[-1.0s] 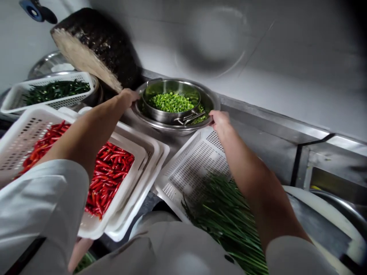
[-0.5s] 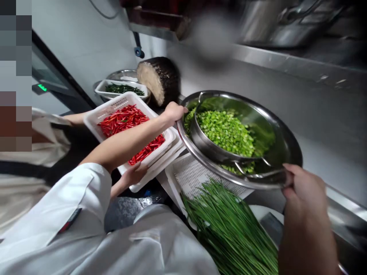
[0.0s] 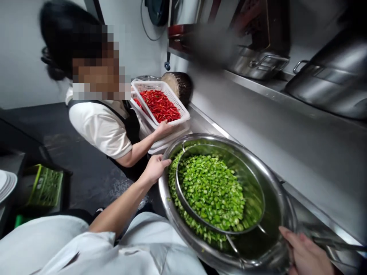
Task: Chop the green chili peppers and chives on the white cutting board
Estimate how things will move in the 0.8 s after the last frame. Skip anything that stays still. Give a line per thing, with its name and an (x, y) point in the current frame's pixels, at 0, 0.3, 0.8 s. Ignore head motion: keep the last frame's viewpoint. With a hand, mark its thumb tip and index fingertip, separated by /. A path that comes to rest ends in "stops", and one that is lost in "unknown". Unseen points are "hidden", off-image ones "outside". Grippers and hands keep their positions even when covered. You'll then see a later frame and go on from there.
steel basin with strainer of chopped green peppers: (224, 200) (190, 211) (195, 227)
left hand: (173, 160)/(166, 164) (140, 178)/(135, 182) (153, 185)/(148, 187)
right hand: (273, 228)/(280, 229) (239, 228)/(244, 227) (249, 251)/(252, 248)

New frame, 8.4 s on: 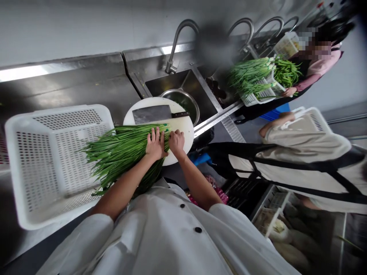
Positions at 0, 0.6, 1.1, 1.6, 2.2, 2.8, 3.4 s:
green rubber bands: (167, 134) (183, 135) (171, 139) (170, 141) (171, 143) (168, 141) hidden
right hand: (171, 136)/(169, 137) (186, 137)/(183, 135) (174, 143)/(169, 146) (171, 143)/(171, 142) (171, 142)/(170, 142) (170, 142)/(168, 143) unknown

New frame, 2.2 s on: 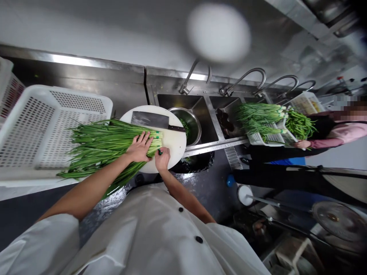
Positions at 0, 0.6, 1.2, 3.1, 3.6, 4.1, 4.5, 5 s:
bunch of long green chives: (112, 149) (111, 148) (116, 144) (115, 143) (119, 142) (122, 145) (120, 146) (123, 144)
cleaver with dark handle: (155, 121) (155, 121) (155, 121) (155, 121) (155, 121) (155, 121) (157, 121) (184, 128)
green rubber bands: (159, 151) (157, 149) hidden hidden (207, 151) hidden hidden hidden
left hand: (151, 159)/(152, 137) (150, 155)/(152, 136) (152, 153)/(152, 134) (150, 158)/(153, 140) (148, 155)/(152, 137) (149, 155)/(151, 136) (150, 158)/(151, 137) (160, 147)/(159, 130)

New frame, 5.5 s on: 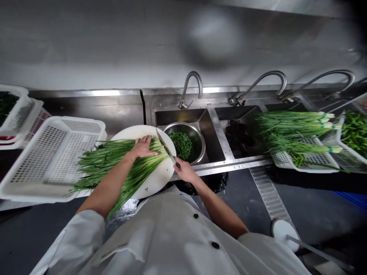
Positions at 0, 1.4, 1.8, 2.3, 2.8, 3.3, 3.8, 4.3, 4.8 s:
bunch of long green chives: (122, 162) (120, 163) (121, 164) (119, 164) (119, 165) (119, 166) (117, 166) stops
cleaver with dark handle: (167, 149) (168, 150) (172, 151) (166, 152) (171, 156) (166, 153) (164, 154) (160, 143) (161, 148)
left hand: (156, 154)/(151, 137) (162, 162)/(153, 142) (162, 163)/(154, 142) (162, 165)/(154, 141) (160, 162)/(155, 142) (163, 164)/(154, 143) (162, 162)/(155, 145) stops
right hand: (174, 166)/(170, 158) (177, 168)/(176, 165) (179, 173)/(178, 171) (175, 173)/(174, 171) (179, 175)/(179, 173) (175, 175)/(175, 173) (177, 177)/(177, 175) (170, 162)/(171, 161) (171, 167)/(171, 165)

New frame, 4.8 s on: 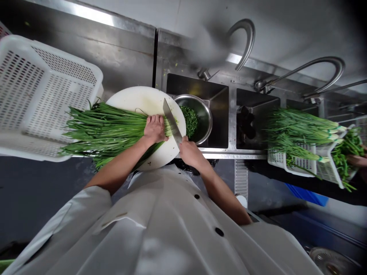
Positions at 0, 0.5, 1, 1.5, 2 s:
left hand: (170, 138)/(162, 117) (162, 148)/(159, 117) (162, 139)/(159, 114) stops
right hand: (180, 146)/(180, 144) (177, 139)/(177, 138) (179, 143)/(179, 140) (182, 152)/(182, 150) (182, 150)/(183, 148)

